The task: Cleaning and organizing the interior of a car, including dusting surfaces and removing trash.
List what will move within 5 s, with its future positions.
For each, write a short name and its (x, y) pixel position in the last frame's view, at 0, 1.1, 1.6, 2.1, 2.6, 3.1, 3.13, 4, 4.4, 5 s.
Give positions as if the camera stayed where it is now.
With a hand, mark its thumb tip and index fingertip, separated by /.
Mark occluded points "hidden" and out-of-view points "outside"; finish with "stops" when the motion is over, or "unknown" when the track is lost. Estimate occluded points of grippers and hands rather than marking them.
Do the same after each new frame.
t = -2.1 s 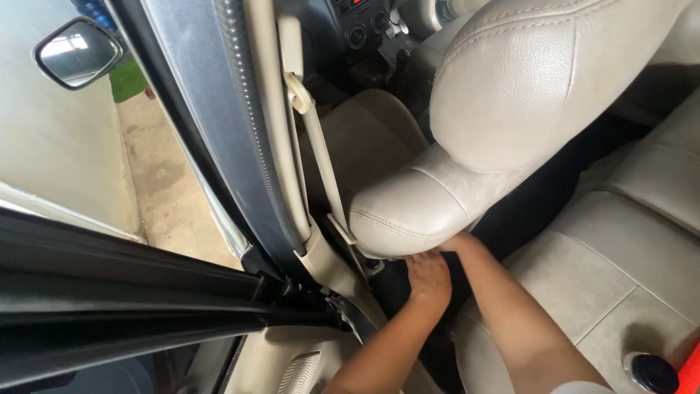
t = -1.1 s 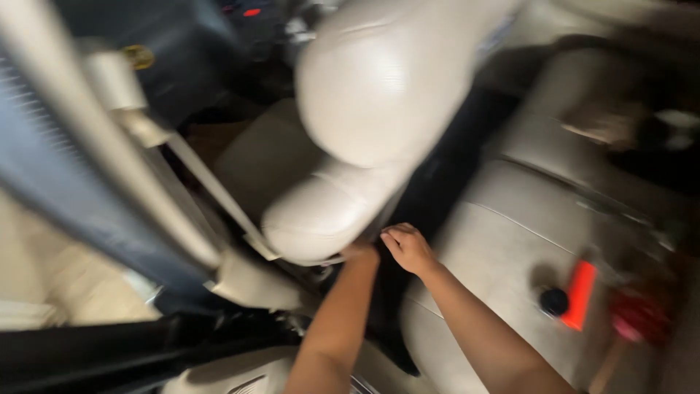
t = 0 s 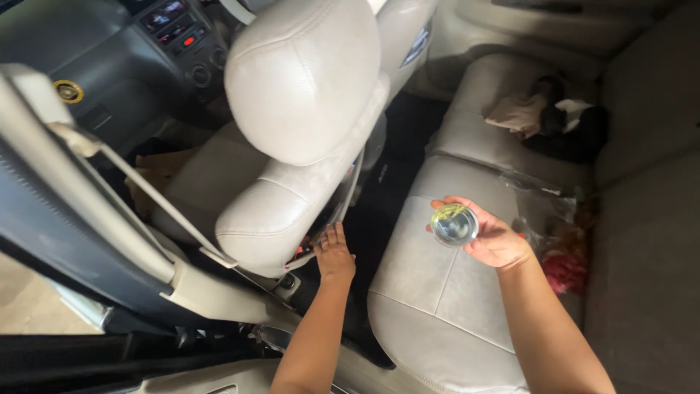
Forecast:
bright orange comb: (516, 252) (516, 252) (516, 252) (516, 252) (433, 190) (363, 168) (362, 171) hidden hidden (346, 164)
left hand: (353, 257)/(335, 221) (345, 255)/(333, 243) (341, 255)/(326, 240) (356, 233)/(328, 216) (344, 222)/(327, 210) (352, 211)/(333, 198) (352, 213)/(335, 199) (360, 241)/(342, 218) (351, 240)/(326, 222) (346, 207)/(326, 218)
right hand: (472, 243)/(447, 200) (315, 215)/(323, 196) (346, 216)/(339, 207) (479, 248)/(485, 239) (437, 218)/(449, 201) (365, 177)/(367, 169) (363, 179)/(367, 169) (331, 180)/(339, 159) (377, 191)/(381, 178) (550, 313)/(573, 310)

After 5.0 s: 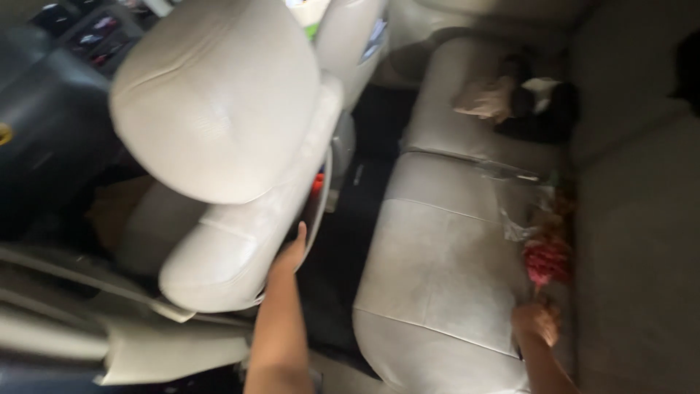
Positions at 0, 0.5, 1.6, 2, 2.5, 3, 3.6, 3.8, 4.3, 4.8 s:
multicolored feather duster: (548, 258) (417, 206) (573, 214) (560, 205) (544, 205) (501, 174) (375, 163) (331, 179) (285, 208) (282, 230)
clear plastic wrapper: (518, 200) (518, 200) (518, 200) (518, 200) (478, 167) (368, 200) (347, 277) (352, 291) (366, 328) (366, 328)
left hand: (308, 226)/(288, 238) (291, 245)/(277, 242) (400, 231)/(386, 196) (490, 168)/(535, 147) (495, 190)/(491, 189) (361, 221)/(356, 219) (344, 277)/(343, 271) (387, 268)/(364, 259) (316, 283)/(293, 272) (295, 273)/(276, 258)
right hand: (526, 307)/(548, 301) (428, 258)/(429, 253) (520, 242)/(520, 249) (515, 243)/(513, 250) (499, 246)/(501, 249) (471, 222)/(461, 220) (382, 217)/(377, 219) (376, 211)/(375, 199) (320, 202)/(314, 204) (300, 216)/(310, 213)

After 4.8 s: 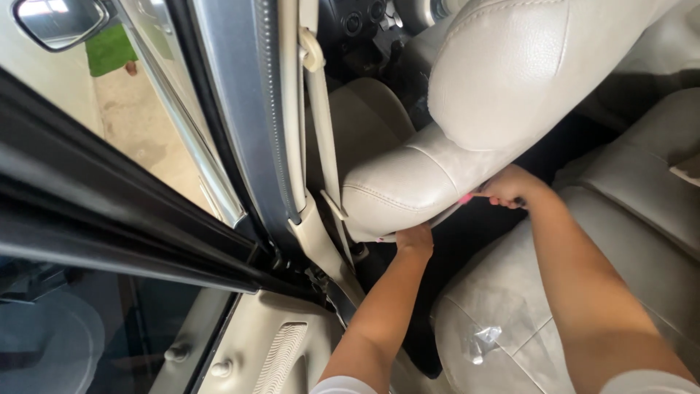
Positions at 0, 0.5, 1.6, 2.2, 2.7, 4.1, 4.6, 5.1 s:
multicolored feather duster: (466, 198) (474, 219) (387, 310) (389, 342) (555, 291) outside outside outside
black face mask: hidden hidden hidden hidden outside (483, 371) stops
left hand: (428, 237)/(418, 213) (425, 234)/(414, 221) outside outside outside/(363, 390) outside outside outside
right hand: (470, 194)/(480, 197) (539, 238)/(530, 235) (351, 372)/(347, 364) outside (503, 340)/(500, 336) outside outside outside

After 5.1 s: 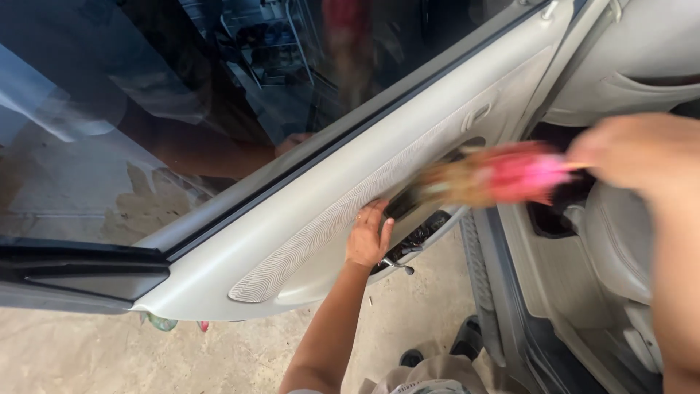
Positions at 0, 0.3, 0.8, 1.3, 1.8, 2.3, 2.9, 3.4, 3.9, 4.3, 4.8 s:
multicolored feather duster: (503, 175) (489, 217) (456, 228) (453, 231) (475, 226) (594, 216) outside outside (477, 197) (469, 216) (463, 206)
black and red gadget with straps: (407, 246) (407, 246) (411, 250) (415, 248) (414, 252) (527, 220) outside outside stops
left hand: (390, 220)/(384, 201) (421, 284)/(423, 265) (406, 254)/(401, 242) (410, 254)/(407, 245) (432, 256)/(430, 248) (528, 241)/(526, 234) (693, 323)/outside (649, 290)/(653, 257) (415, 224)/(409, 215) (414, 218)/(408, 210) (423, 229)/(416, 221)
right hand: (598, 172)/(594, 185) (539, 222)/(532, 219) (485, 236)/(484, 239) (489, 239)/(483, 243) (521, 238)/(512, 242) (690, 271)/(675, 273) outside outside (509, 198)/(502, 196) (500, 217)/(495, 215) (477, 202)/(480, 205)

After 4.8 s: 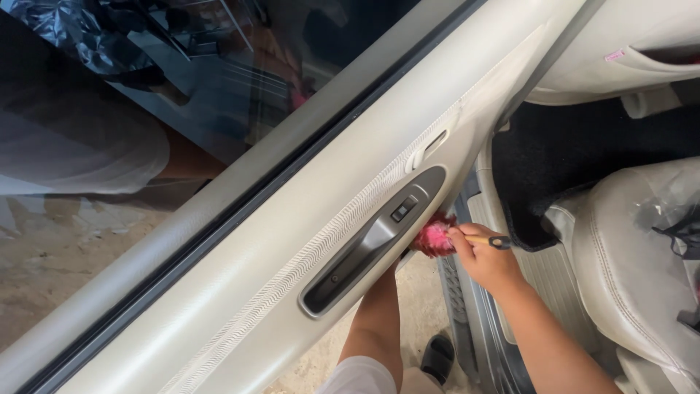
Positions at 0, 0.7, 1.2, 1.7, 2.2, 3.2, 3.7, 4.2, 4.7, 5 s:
multicolored feather duster: (435, 236) (487, 238) outside outside outside (454, 231) outside outside (455, 230) (392, 238)
orange and black rope bundle: hidden (402, 255) (618, 264) outside outside outside outside stops
small orange and black cord piece: hidden hidden (390, 250) (390, 250) (390, 250) (531, 264) (638, 275) hidden hidden hidden
left hand: (394, 241)/(385, 230) (404, 248)/(402, 244) (603, 249)/(585, 234) outside outside (385, 236)/(383, 231) (623, 273)/(632, 263) (638, 287)/(650, 256) (430, 243)/(431, 237) (360, 242)/(370, 224)
right hand: (452, 232)/(456, 233) (580, 254)/(565, 250) outside outside outside (500, 223)/(492, 223) outside outside (486, 229)/(480, 229) (383, 260)/(384, 259)

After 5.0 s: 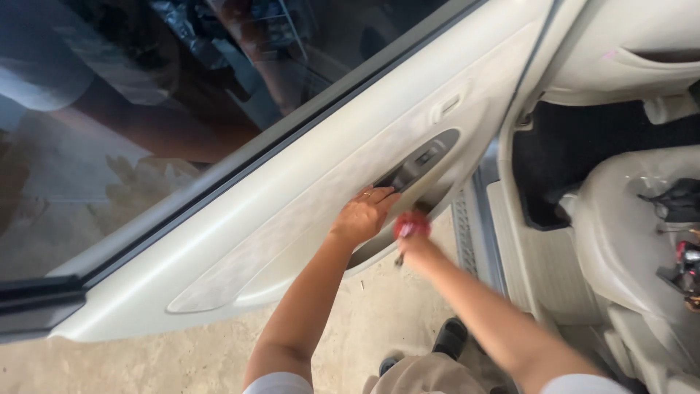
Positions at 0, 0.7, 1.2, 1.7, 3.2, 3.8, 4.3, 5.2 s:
multicolored feather duster: (411, 224) (405, 234) (398, 240) (428, 217) (455, 198) (394, 257) (580, 240) (568, 263)
left hand: (385, 208)/(394, 195) (390, 214)/(398, 193) (394, 210)/(401, 192) (396, 213)/(404, 194) (398, 211)/(400, 200) (399, 211)/(401, 200) (410, 215)/(412, 195) (472, 172)/(462, 135)
right hand: (402, 243)/(403, 243) (419, 214)/(418, 217) (413, 230)/(410, 228) (441, 202)/(438, 210) (432, 236)/(433, 234) (414, 250)/(415, 253) (566, 274)/(567, 271) (472, 233)/(484, 222)

